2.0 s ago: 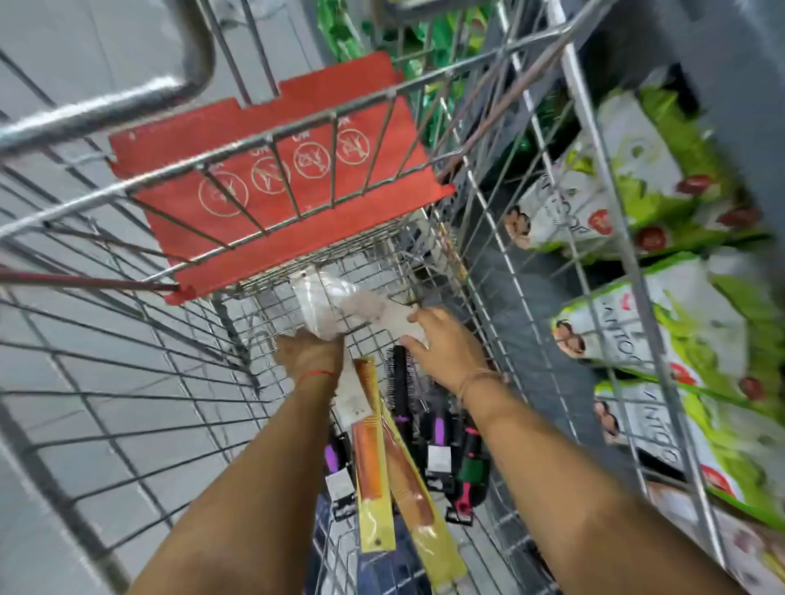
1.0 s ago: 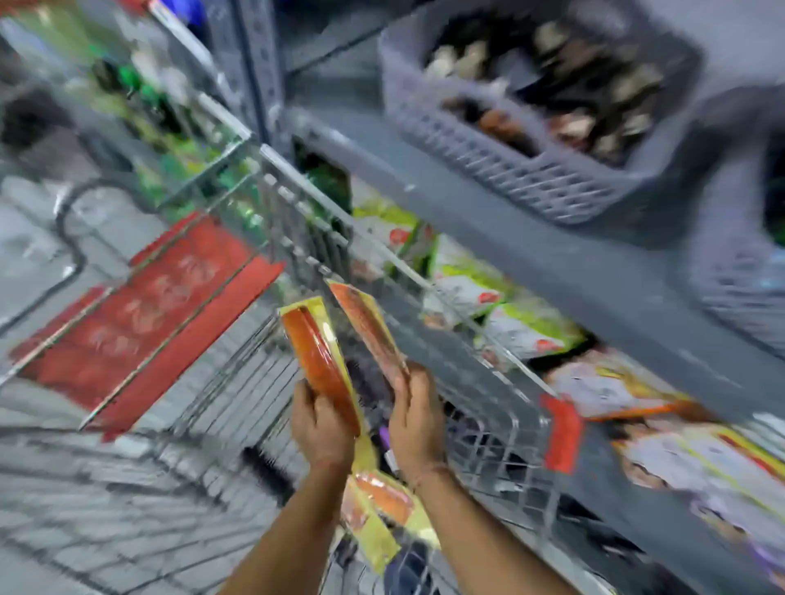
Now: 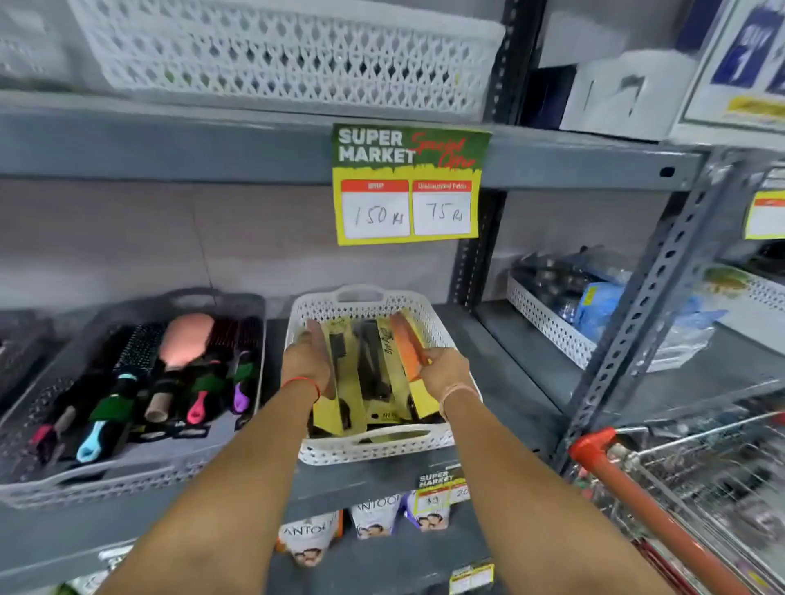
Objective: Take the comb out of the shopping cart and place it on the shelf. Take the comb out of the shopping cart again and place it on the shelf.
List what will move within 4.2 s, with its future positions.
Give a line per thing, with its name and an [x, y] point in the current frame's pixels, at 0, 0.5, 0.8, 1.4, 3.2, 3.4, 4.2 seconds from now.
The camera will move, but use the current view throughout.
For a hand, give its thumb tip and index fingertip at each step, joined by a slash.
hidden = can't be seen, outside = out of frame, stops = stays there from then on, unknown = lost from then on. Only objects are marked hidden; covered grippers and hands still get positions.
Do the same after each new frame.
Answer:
brown comb in yellow sleeve: outside outside outside outside hidden [349, 375] [355, 371]
brown comb in yellow sleeve: outside outside outside outside [423, 319] [405, 358] [381, 361]
left hand: [316, 351]/[309, 338] [154, 327]/[164, 352] outside outside unknown
right hand: [430, 368]/[418, 358] [254, 320]/[290, 296] outside outside [433, 320]/[438, 320] [415, 362]/[416, 356] outside

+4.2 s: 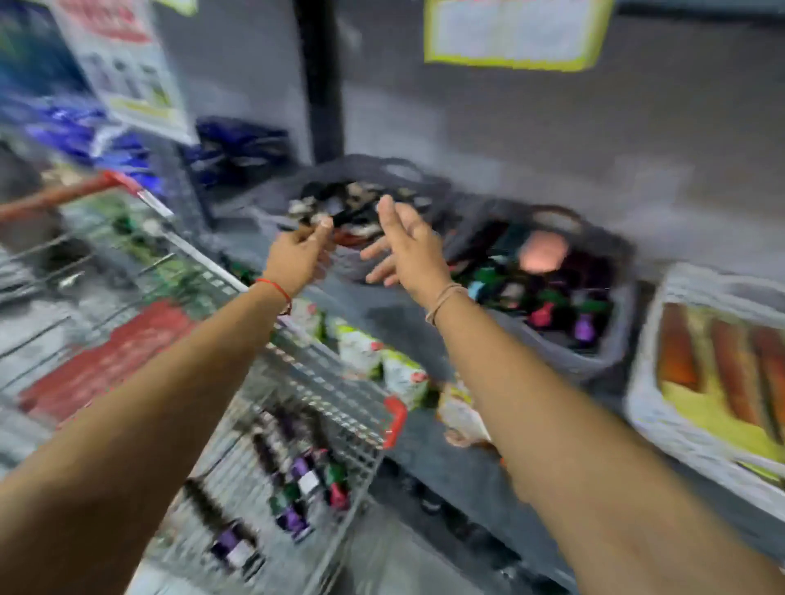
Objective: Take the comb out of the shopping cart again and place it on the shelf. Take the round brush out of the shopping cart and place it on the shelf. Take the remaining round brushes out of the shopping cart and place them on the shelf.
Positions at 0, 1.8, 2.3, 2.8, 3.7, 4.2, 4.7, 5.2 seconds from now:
black and purple round brush: [277, 478] [241, 471] [256, 303] [492, 242] [504, 268] hidden hidden hidden
black and purple round brush: [298, 456] [265, 458] [339, 349] [596, 244] hidden hidden hidden hidden
black and purple round brush: [221, 528] [221, 528] [221, 528] [221, 528] [221, 528] [221, 528] [205, 519] [228, 512]
black and pink round brush: [328, 464] [328, 464] [328, 464] [328, 464] [328, 464] [328, 464] [324, 460] [294, 455]
left hand: [327, 219]/[337, 254] [238, 490]/[229, 484] [252, 353]/[275, 342] [496, 248]/[495, 261] [464, 170]/[454, 197] [211, 324]/[224, 347] [246, 505]/[239, 522] [231, 518]/[239, 530]
right hand: [376, 199]/[369, 217] [253, 475]/[266, 471] [308, 324]/[301, 338] [575, 257]/[575, 280] [509, 233]/[553, 222] [222, 338]/[255, 315] [311, 483]/[328, 473] [290, 483]/[297, 461]

